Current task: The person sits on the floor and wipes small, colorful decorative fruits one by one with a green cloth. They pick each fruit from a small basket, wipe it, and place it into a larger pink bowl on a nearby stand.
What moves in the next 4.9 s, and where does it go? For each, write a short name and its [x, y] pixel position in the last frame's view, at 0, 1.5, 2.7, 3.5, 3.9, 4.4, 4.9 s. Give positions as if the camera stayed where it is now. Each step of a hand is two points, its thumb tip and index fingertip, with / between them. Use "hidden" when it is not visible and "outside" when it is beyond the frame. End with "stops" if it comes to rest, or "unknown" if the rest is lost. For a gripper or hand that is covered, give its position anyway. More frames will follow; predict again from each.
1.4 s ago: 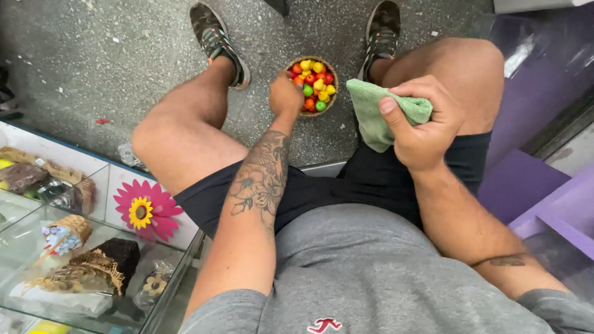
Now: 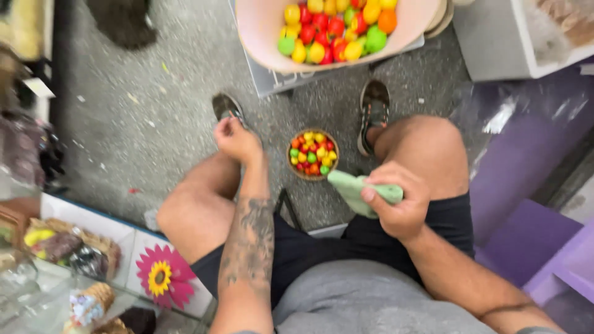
green cloth: [357, 191] [326, 205] outside outside outside outside outside
small yellow decorative fruit: hidden [298, 233] outside outside outside outside outside
left hand: [234, 121]/[230, 121] [308, 242]/[297, 222] outside outside outside outside outside
right hand: [361, 188]/[364, 182] [338, 206]/[334, 183] outside outside outside outside outside

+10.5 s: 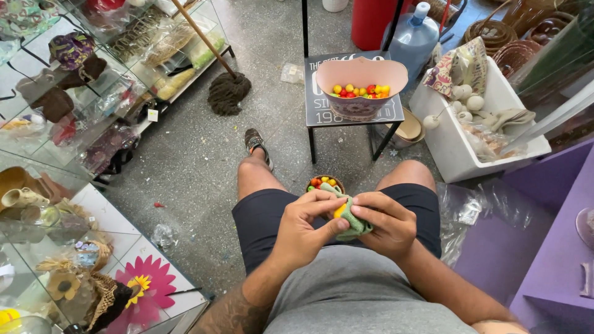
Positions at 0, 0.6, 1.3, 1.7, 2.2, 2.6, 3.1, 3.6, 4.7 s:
green cloth: [354, 220] [357, 226] [359, 217] [357, 211] [359, 212] [356, 207] [360, 211] [358, 221] [359, 215]
left hand: [350, 222]/[346, 197] [348, 220]/[342, 196] [354, 225]/[350, 197] [351, 220]/[349, 198] [344, 210]/[352, 196] [349, 216]/[346, 196] [354, 221]/[351, 197] [358, 231]/[344, 203] [351, 218]/[350, 201]
right hand: [341, 221]/[350, 211] [347, 216]/[354, 213] [348, 215]/[356, 208] [350, 211]/[356, 207] [348, 203]/[353, 202] [347, 208]/[349, 206] [350, 217]/[357, 203] [346, 222]/[353, 214] [345, 218]/[357, 206]

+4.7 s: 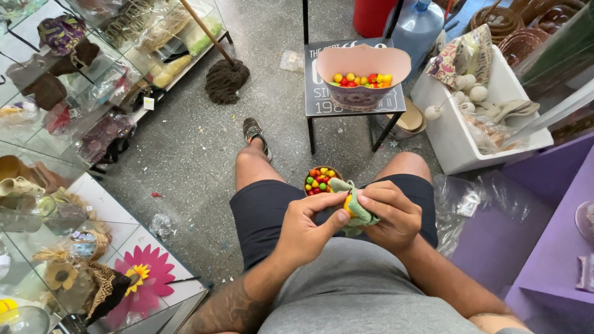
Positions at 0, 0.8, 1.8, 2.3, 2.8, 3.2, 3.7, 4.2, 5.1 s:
green cloth: [359, 209] [358, 220] [380, 138] [387, 138] [391, 143] [392, 140] [391, 128] [386, 132] [363, 195]
small yellow decorative fruit: [349, 204] [349, 207] [326, 147] [321, 180] [317, 178] hidden hidden hidden hidden
small red decorative fruit: hidden hidden hidden hidden hidden hidden hidden [388, 74] [352, 186]
left hand: [350, 212]/[350, 195] [347, 207]/[348, 194] [329, 155]/[324, 145] [324, 183]/[318, 180] [315, 165]/[313, 164] [358, 101]/[358, 100] [367, 81]/[368, 82] [388, 74]/[391, 70] [356, 196]/[352, 177]
right hand: [345, 212]/[356, 200] [349, 214]/[359, 202] [402, 122]/[393, 113] [405, 123]/[400, 121] [414, 129]/[403, 121] [413, 127]/[402, 119] [407, 116]/[396, 116] [409, 115]/[392, 113] [352, 197]/[359, 182]

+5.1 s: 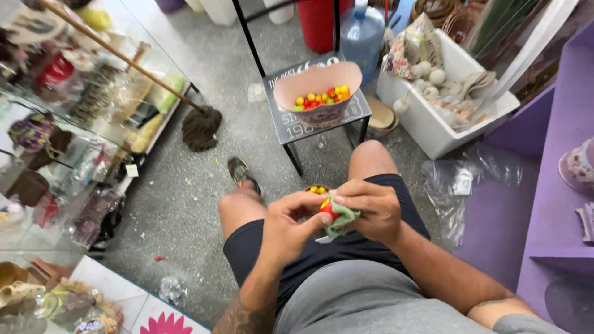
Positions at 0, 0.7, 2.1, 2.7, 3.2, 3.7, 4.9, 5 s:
green cloth: [341, 215] [319, 227] [333, 242] [329, 231] [334, 237] [330, 238] [337, 242] [330, 237]
small red decorative fruit: [329, 209] [308, 224] [319, 232] [318, 231] [320, 230] [316, 234] stops
left hand: [336, 217]/[328, 198] [309, 229]/[309, 214] [313, 238]/[317, 219] [314, 236]/[318, 224] [316, 236]/[320, 223] [321, 239]/[321, 227] [318, 239]/[319, 230] [317, 244]/[319, 229]
right hand: [331, 221]/[334, 204] [320, 228]/[317, 220] [331, 244]/[326, 220] [331, 240]/[328, 226] [331, 243]/[329, 224] [333, 246]/[328, 234] stops

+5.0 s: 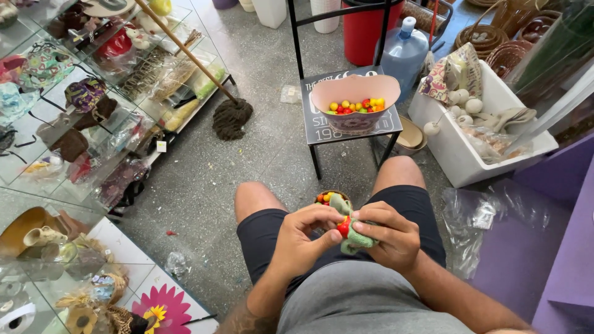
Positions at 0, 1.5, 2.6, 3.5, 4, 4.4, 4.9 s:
green cloth: [354, 230] [353, 228] [355, 227] [354, 228] [347, 186] [346, 174] [361, 160]
small red decorative fruit: [343, 227] [339, 224] [342, 221] [345, 226] [339, 194] [335, 172] hidden
left hand: [341, 233]/[343, 222] [344, 229]/[346, 207] [348, 232]/[344, 210] [348, 235]/[351, 214] [343, 202]/[342, 193] [337, 176]/[331, 170] [323, 209]/[322, 208]
right hand: [355, 239]/[355, 226] [339, 237]/[347, 220] [344, 226]/[348, 222] [344, 232]/[351, 224] [336, 197]/[343, 184] [341, 163]/[343, 161] [363, 144]/[362, 147]

